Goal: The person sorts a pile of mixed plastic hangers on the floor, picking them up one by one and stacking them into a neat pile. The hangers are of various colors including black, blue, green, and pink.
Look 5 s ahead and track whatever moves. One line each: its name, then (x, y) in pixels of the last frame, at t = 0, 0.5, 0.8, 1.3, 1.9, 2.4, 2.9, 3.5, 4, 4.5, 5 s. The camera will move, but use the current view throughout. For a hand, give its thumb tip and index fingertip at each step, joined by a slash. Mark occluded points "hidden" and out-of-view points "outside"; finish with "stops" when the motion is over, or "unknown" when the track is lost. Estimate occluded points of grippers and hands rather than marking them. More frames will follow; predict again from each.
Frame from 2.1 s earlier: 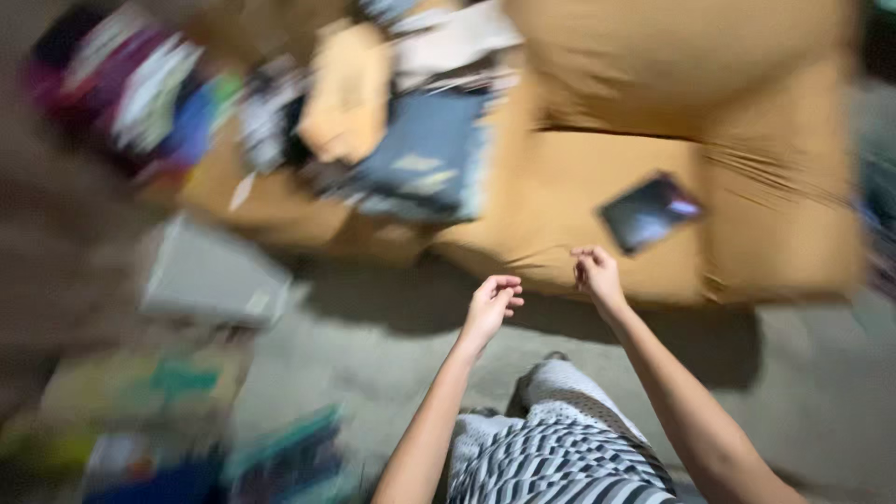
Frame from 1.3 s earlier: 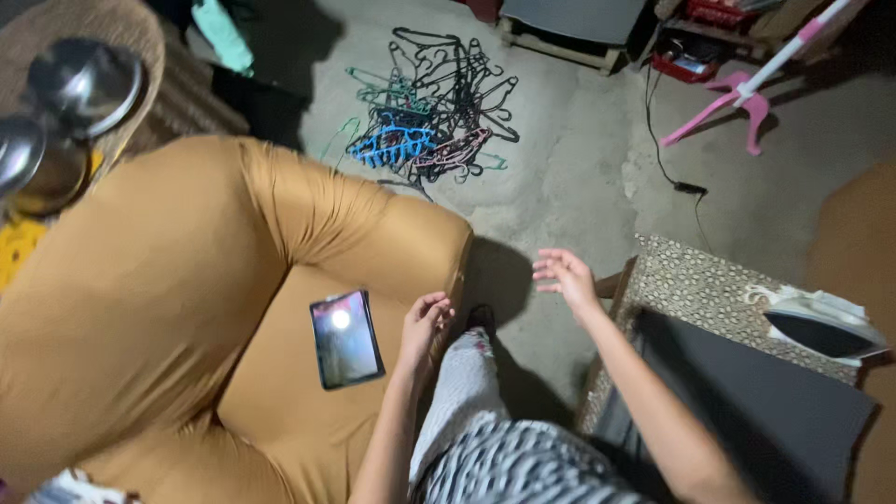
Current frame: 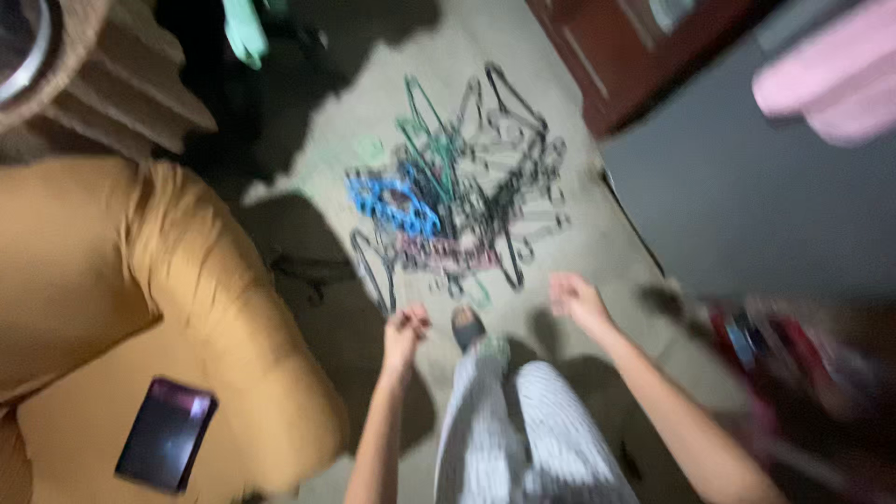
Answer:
bunch of black plastic hangers: hidden (491, 156) (491, 156) (481, 154) (465, 148) (406, 181) (425, 176) (428, 163) (429, 161) (423, 157) (409, 154)
black plastic hanger: hidden (517, 187) (517, 187) (529, 187) (510, 89) (459, 132) (483, 164) (465, 130) (452, 130) (420, 150) (409, 158)
left hand: (415, 312)/(424, 312) (457, 252)/(457, 249) (464, 226)/(466, 225) (467, 205)/(458, 197) (449, 168)/(446, 166) (431, 198)/(430, 200) (435, 191)/(433, 193) (427, 178)/(422, 179) (427, 176)/(424, 175) (430, 178)/(421, 172) (420, 185)/(409, 178)
right hand: (558, 292)/(551, 279) (545, 238)/(534, 231) (530, 223)/(518, 216) (553, 207)/(537, 204) (543, 92)/(540, 98) (469, 140)/(471, 145) (476, 179)/(481, 173) (489, 111)/(498, 132) (472, 123)/(467, 134) (427, 159)/(425, 160) (409, 168)/(409, 171)

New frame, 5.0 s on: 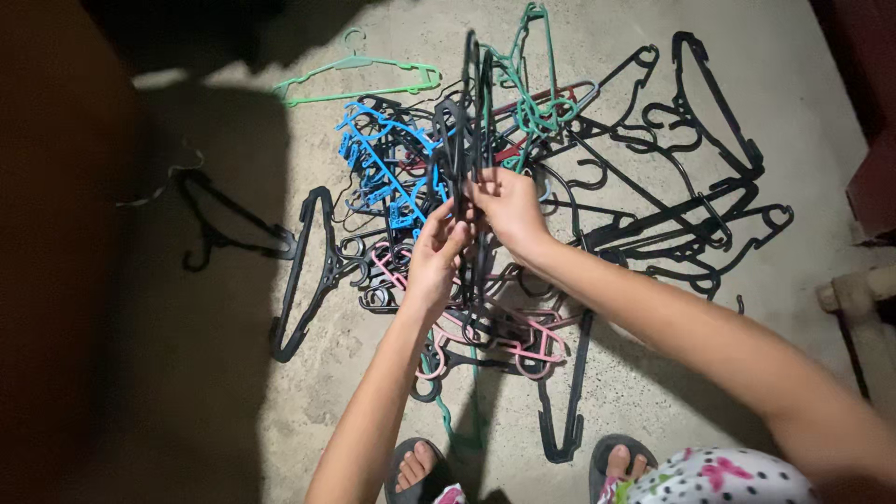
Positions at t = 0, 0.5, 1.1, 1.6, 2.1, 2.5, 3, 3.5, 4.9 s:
bunch of black plastic hangers: (473, 168) (485, 159) (512, 196) (528, 195) (531, 236) (520, 232) (493, 216) (488, 189) (469, 208)
black plastic hanger: (651, 182) (651, 182) (651, 182) (651, 182) (651, 182) (651, 182) (651, 182) (651, 182) (630, 171)
left hand: (463, 226)/(459, 198) (439, 214)/(439, 198) (450, 199)/(464, 191) (481, 194)/(503, 192) (510, 214)/(504, 193) (551, 203)/(550, 198) (457, 164)/(475, 171) (398, 170)/(414, 171) (430, 163)/(447, 159)
right hand: (470, 185)/(466, 189) (522, 164)/(517, 170) (556, 169)/(525, 155) (548, 161)/(556, 150) (545, 231)/(553, 232) (516, 254)/(519, 228) (610, 185)/(596, 193) (640, 233)/(625, 247) (650, 203)/(648, 194)

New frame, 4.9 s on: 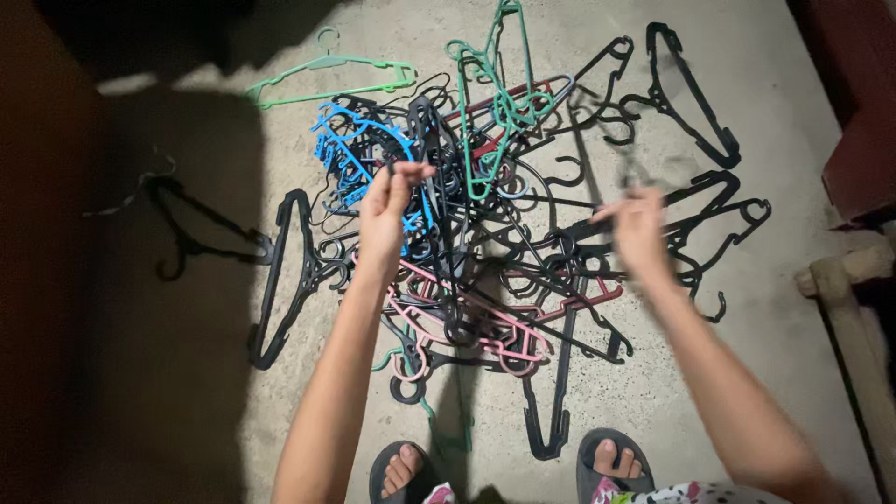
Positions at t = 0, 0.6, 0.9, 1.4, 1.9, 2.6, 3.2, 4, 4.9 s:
bunch of black plastic hangers: (441, 217) (408, 207) (431, 251) (470, 190) (349, 224) (324, 219) (156, 274) (118, 303) (93, 290)
dark gray plastic hanger: (286, 277) (286, 277) (286, 277) (286, 277) (286, 277) (286, 277) (303, 272) (285, 422) (237, 411)
black plastic hanger: (602, 175) (452, 270) (468, 243) hidden hidden hidden hidden hidden hidden
left hand: (399, 173)/(416, 167) (379, 170)/(404, 176) (348, 168)/(376, 190) (426, 234)/(445, 255) (307, 268)/(326, 289) (295, 268)/(314, 291) (140, 350)/(175, 366) (118, 375)/(154, 394) (92, 378)/(128, 393)
right hand: (626, 203)/(623, 194) (444, 310)/(456, 301) (484, 249)/(457, 252) (489, 208)/(480, 214) (554, 307)/(575, 292) (411, 286)/(414, 276) (347, 311)/(350, 299) (220, 270)/(216, 282) (263, 260)/(258, 241)

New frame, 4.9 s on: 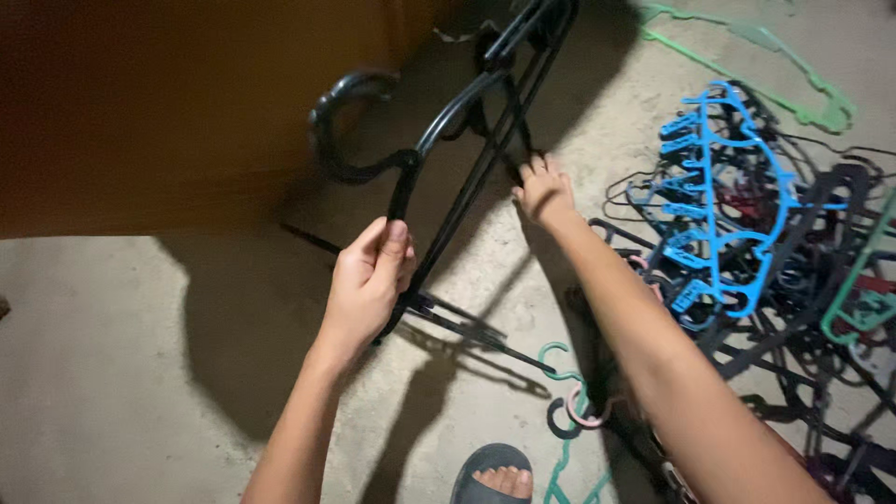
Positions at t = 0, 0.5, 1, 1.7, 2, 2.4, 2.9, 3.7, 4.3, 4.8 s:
bunch of black plastic hangers: (455, 154) (429, 135) (517, 157) (603, 195) (570, 185) (581, 186) (591, 184) (586, 208) (576, 192) (590, 176)
blue clip hanger: (725, 203) (725, 203) (725, 203) (702, 201) (691, 169) (850, 141) (693, 211) (502, 344) (529, 363) (550, 340)
dark gray plastic hanger: (420, 301) (458, 299) (468, 305) (519, 357) (531, 374) (537, 401) (532, 384) (491, 354) hidden hidden
black notched hanger: (504, 112) (529, 121) (567, 212) (541, 372) (552, 389) (566, 420) (557, 403) (517, 371) hidden hidden
glossy black plastic hanger: hidden hidden hidden hidden hidden hidden (673, 300) (674, 285) (720, 198) outside
wide charcoal plastic hanger: (805, 259) (805, 259) (805, 259) (805, 259) (805, 259) (805, 259) (805, 259) (805, 259) (805, 259) (779, 222)
left hand: (401, 228)/(408, 258) (388, 199)/(401, 223) (477, 208)/(476, 240) (525, 253)/(514, 290) (505, 244)/(503, 268) (511, 237)/(509, 269) (527, 231)/(526, 258) (515, 259)/(504, 293) (511, 235)/(503, 271) (516, 226)/(506, 268)
right hand: (518, 188)/(528, 168) (558, 200)/(564, 188) (658, 295)/(654, 282) (712, 279)/(746, 279) (746, 242)/(736, 240) outside/(879, 221) (827, 309)/(836, 295) (650, 264)/(648, 280) (743, 282)/(726, 285) (794, 343)/(792, 339)

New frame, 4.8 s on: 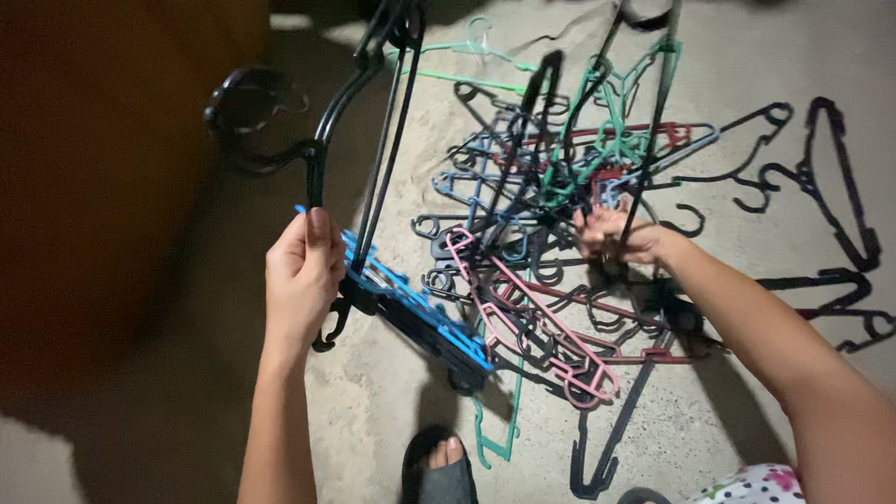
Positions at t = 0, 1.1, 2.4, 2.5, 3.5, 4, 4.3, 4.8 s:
bunch of black plastic hangers: (354, 154) (340, 168) (405, 160) (403, 151) (369, 168) (366, 149) (367, 147) (371, 144)
blue clip hanger: (399, 290) (410, 313) (417, 293) (427, 297) (387, 312) (428, 294) (397, 286) (430, 278)
glossy black plastic hanger: (623, 126) (630, 79) (451, 220) (450, 226) (397, 333) (436, 284) hidden hidden
thin wire hanger: hidden hidden hidden hidden (484, 170) (567, 90) (599, 96) (619, 215)
wide charcoal plastic hanger: (525, 147) hidden hidden hidden hidden (466, 142) (493, 168) (547, 221)
left hand: (319, 211)/(332, 248) (310, 222)/(323, 258) (361, 204)/(377, 237) (356, 201)/(373, 237) (332, 220)/(345, 254) (331, 212)/(344, 245) (333, 202)/(349, 239) (335, 194)/(352, 230)
right hand: (586, 225)/(586, 224) (558, 178)/(551, 166) (486, 235)/(482, 246) (472, 240)/(474, 256) (516, 204)/(512, 212) (575, 171)/(566, 176) (604, 181)/(596, 183) (652, 181)/(640, 175)

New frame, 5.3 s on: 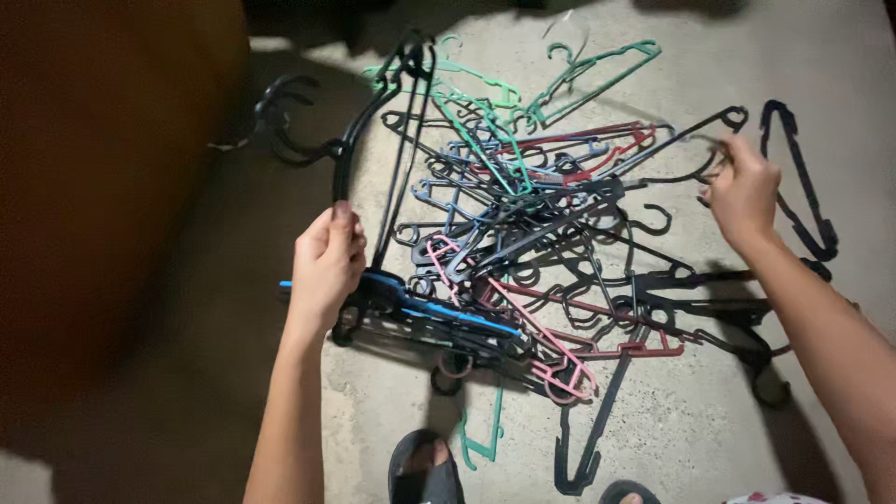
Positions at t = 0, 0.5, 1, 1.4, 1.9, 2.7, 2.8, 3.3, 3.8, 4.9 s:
bunch of black plastic hangers: (375, 168) (369, 157) (377, 177) (364, 181) (374, 165) (424, 176) (425, 173) (400, 180) (352, 177) (462, 174)
blue clip hanger: (406, 308) (421, 297) (383, 309) (416, 318) (394, 300) (411, 308) (416, 309) (410, 329) (389, 311) (448, 356)
wide charcoal plastic hanger: (543, 228) (543, 228) (530, 237) (531, 221) (570, 252) (488, 227) (422, 343) (413, 337) (414, 309) (465, 363)
green plastic hanger: (483, 137) (483, 137) (483, 137) (483, 137) (483, 137) (483, 137) (483, 137) (456, 268) (488, 234) (487, 357)
left hand: (343, 205)/(357, 235) (339, 198)/(356, 231) (343, 220)/(356, 262) (329, 226)/(346, 262) (340, 210)/(357, 247) (383, 220)/(394, 252) (384, 216)/(394, 250) (357, 223)/(369, 260) (314, 220)/(328, 259) (411, 201)/(411, 246)
right hand: (724, 160)/(709, 147) (587, 219)/(558, 197) (531, 240)/(526, 257) (537, 207)/(534, 221) (575, 241)/(584, 248) (518, 214)/(517, 241) (490, 220)/(486, 243) (507, 263)/(522, 248) (575, 215)/(575, 214) (484, 203)/(483, 199)

